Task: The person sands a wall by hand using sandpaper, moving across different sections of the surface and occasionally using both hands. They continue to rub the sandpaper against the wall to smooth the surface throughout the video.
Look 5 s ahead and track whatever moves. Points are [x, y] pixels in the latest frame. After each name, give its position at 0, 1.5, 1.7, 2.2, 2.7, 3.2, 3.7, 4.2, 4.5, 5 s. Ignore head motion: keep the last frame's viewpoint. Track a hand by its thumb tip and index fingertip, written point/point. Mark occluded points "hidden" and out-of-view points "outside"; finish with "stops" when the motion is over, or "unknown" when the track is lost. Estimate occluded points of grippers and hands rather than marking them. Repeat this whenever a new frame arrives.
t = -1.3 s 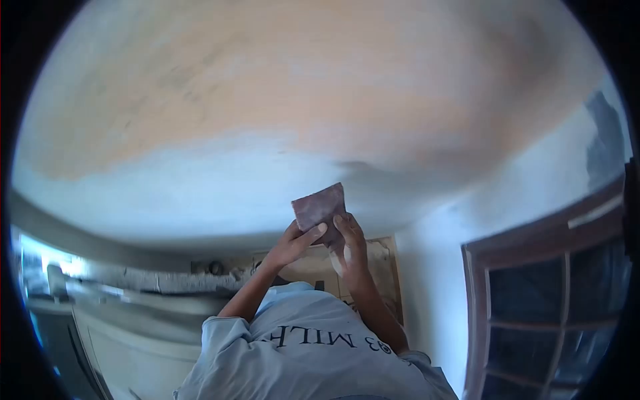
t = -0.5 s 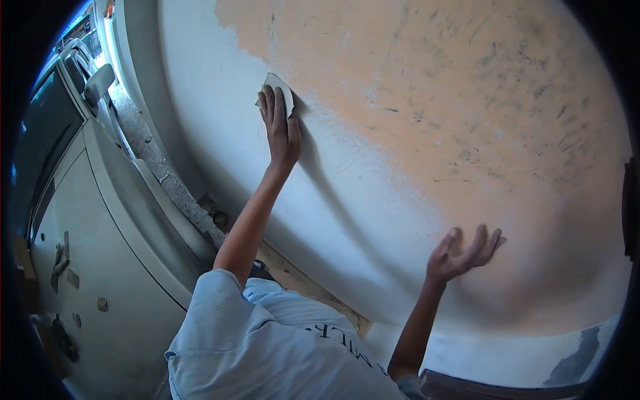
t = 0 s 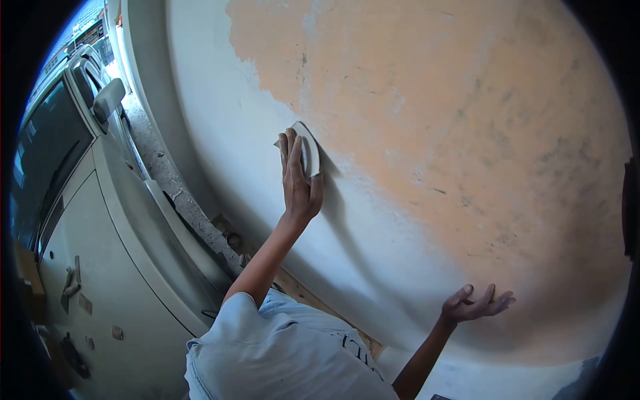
folded sandpaper sheet: [300, 150] [316, 154] [287, 134] [335, 182] [332, 174] [305, 155] [316, 144] [349, 187] [462, 294] [454, 285]
left hand: [313, 166]/[302, 137] [328, 172]/[335, 148] [307, 155]/[310, 131] [347, 200]/[356, 179] [365, 205]/[368, 182] [324, 172]/[329, 154] [343, 168]/[337, 142] [367, 201]/[353, 174] [449, 309]/[471, 302] [450, 300]/[463, 287]
right hand: [474, 288]/[497, 284] [479, 271]/[514, 268] [482, 265]/[514, 254] [441, 261]/[444, 242] [447, 270]/[449, 257] [464, 269]/[467, 257] [483, 261]/[483, 245] [497, 279]/[498, 268] [527, 309]/[534, 298] [522, 319]/[524, 312]

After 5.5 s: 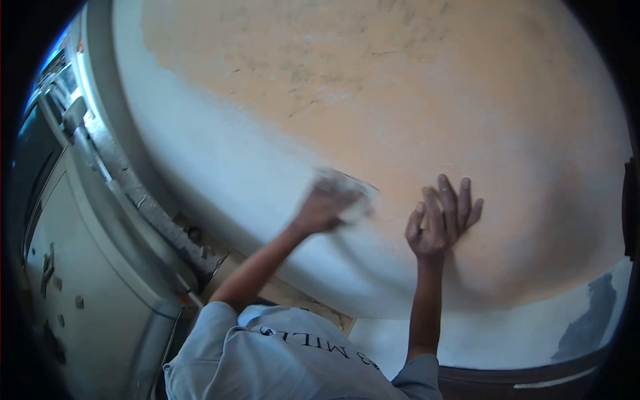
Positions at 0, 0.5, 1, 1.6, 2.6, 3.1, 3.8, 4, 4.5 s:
folded sandpaper sheet: [346, 194] [317, 174] [289, 147] [218, 106] [288, 138] [257, 129] [175, 78] [221, 103] [217, 101]
left hand: [346, 217]/[354, 197] [315, 196]/[327, 177] [293, 168]/[298, 143] [242, 117]/[233, 101] [301, 158]/[302, 135] [284, 144]/[267, 114] [206, 81]/[181, 66] [247, 124]/[229, 88] [239, 123]/[218, 89]
right hand: [425, 203]/[424, 193] [420, 203]/[424, 191] [408, 189]/[422, 177] [406, 185]/[422, 173] [413, 184]/[422, 175] [338, 112]/[357, 90] [311, 90]/[325, 69] stops

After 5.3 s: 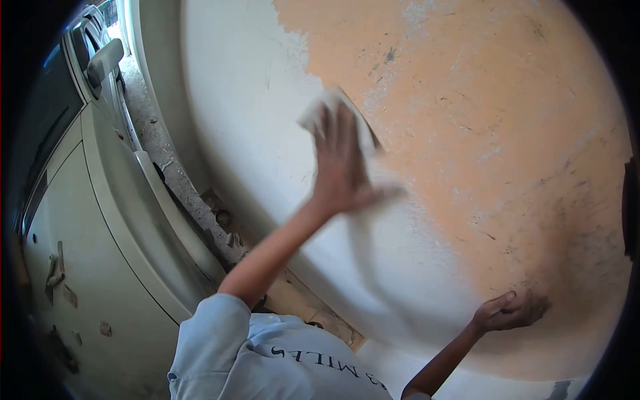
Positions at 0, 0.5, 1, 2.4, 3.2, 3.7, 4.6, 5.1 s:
folded sandpaper sheet: [339, 124] [381, 203] [424, 259] [465, 335] [481, 328] [471, 330] [461, 288] [457, 275]
left hand: [397, 185]/[349, 110] [411, 258]/[399, 199] [432, 292]/[435, 258] [458, 346]/[476, 331] [475, 343]/[484, 327] [463, 345]/[477, 329] [464, 309]/[463, 284] [460, 308]/[464, 273]
right hand: [516, 294]/[534, 292] [517, 292]/[533, 290] [512, 310]/[526, 305] [495, 362]/[506, 356] [493, 365]/[505, 360] [491, 361]/[500, 357] [492, 361]/[505, 356] [502, 352]/[512, 355]

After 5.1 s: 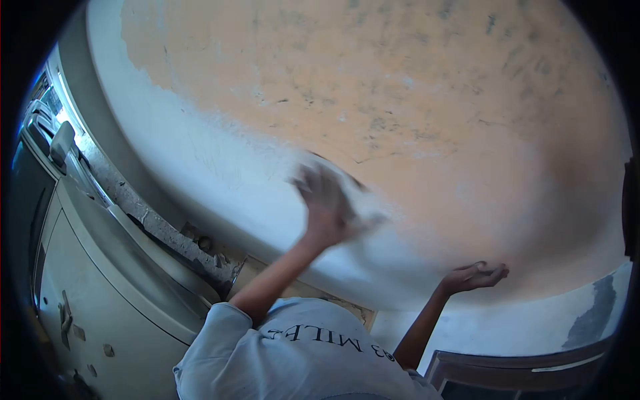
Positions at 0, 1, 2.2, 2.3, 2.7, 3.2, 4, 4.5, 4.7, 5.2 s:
folded sandpaper sheet: [329, 178] [322, 187] [202, 117] [265, 148] [197, 111] [226, 134] [155, 82] [201, 120] [196, 114] [180, 110]
left hand: [370, 220]/[330, 170] [346, 227]/[327, 183] [252, 138]/[204, 111] [297, 190]/[272, 145] [240, 138]/[197, 105] [263, 158]/[224, 119] [197, 92]/[158, 80] [247, 150]/[200, 114] [236, 142]/[196, 111] [237, 131]/[192, 109]
right hand: [483, 265]/[504, 266] [454, 228]/[481, 225] [382, 200]/[409, 187] [381, 200]/[405, 187] [380, 198]/[402, 186] [383, 200]/[405, 188] [383, 200]/[403, 187] [383, 199]/[404, 188] [385, 201]/[404, 189] [379, 200]/[395, 189]

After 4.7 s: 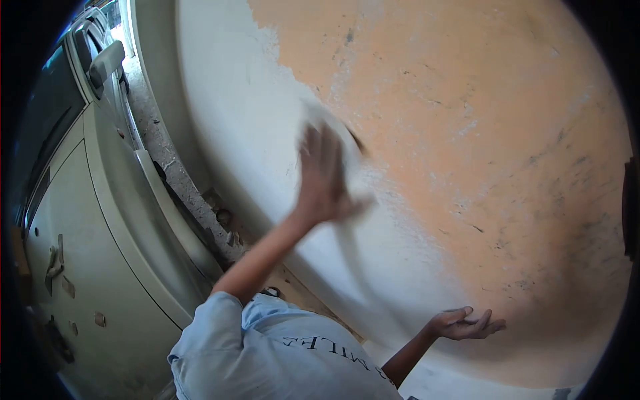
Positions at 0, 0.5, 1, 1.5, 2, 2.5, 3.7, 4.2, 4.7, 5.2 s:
folded sandpaper sheet: [331, 138] [315, 124] [319, 133] [324, 159] [382, 224] [380, 232] [366, 225] [366, 225] [362, 213] [366, 222]
left hand: [370, 199]/[335, 136] [379, 190]/[331, 131] [381, 174]/[325, 125] [377, 190]/[324, 152] [400, 225]/[372, 203] [392, 230]/[376, 219] [389, 244]/[376, 215] [384, 236]/[379, 216] [377, 230]/[380, 207] [383, 245]/[384, 221]
right hand: [475, 311]/[494, 310] [473, 311]/[488, 308] [467, 317]/[486, 317] [465, 302]/[485, 302] [456, 308]/[467, 309] [452, 314]/[463, 316] [468, 308]/[486, 306] [463, 311]/[476, 306] [458, 303]/[465, 297] [457, 297]/[465, 291]

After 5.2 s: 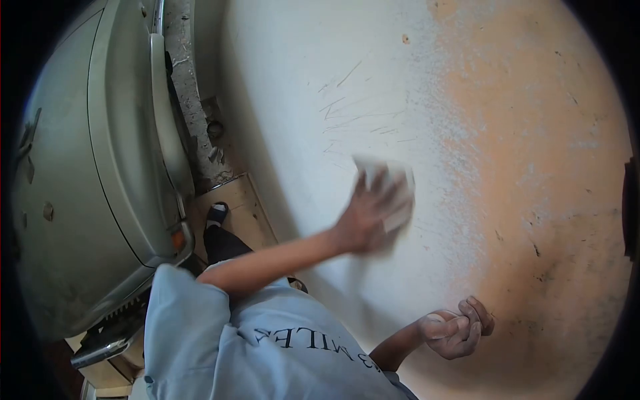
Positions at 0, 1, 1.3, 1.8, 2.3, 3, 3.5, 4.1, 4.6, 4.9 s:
folded sandpaper sheet: [386, 190] [399, 168] [349, 24] [343, 56] [336, 94] [361, 182] [361, 167] [342, 94] [350, 96] [353, 157]
left hand: [393, 225]/[409, 198] [415, 198]/[423, 158] [378, 37]/[370, 6] [369, 78]/[359, 43] [353, 109]/[342, 76] [373, 205]/[382, 180] [372, 191]/[380, 161] [364, 122]/[362, 84] [369, 120]/[368, 80] [366, 177]/[369, 145]
right hand: [466, 324]/[479, 321] [463, 331]/[474, 329] [466, 330]/[476, 325] [464, 329]/[472, 323] [462, 330]/[469, 324] [482, 321]/[501, 313] [481, 322]/[497, 312] [487, 325]/[500, 315] stops

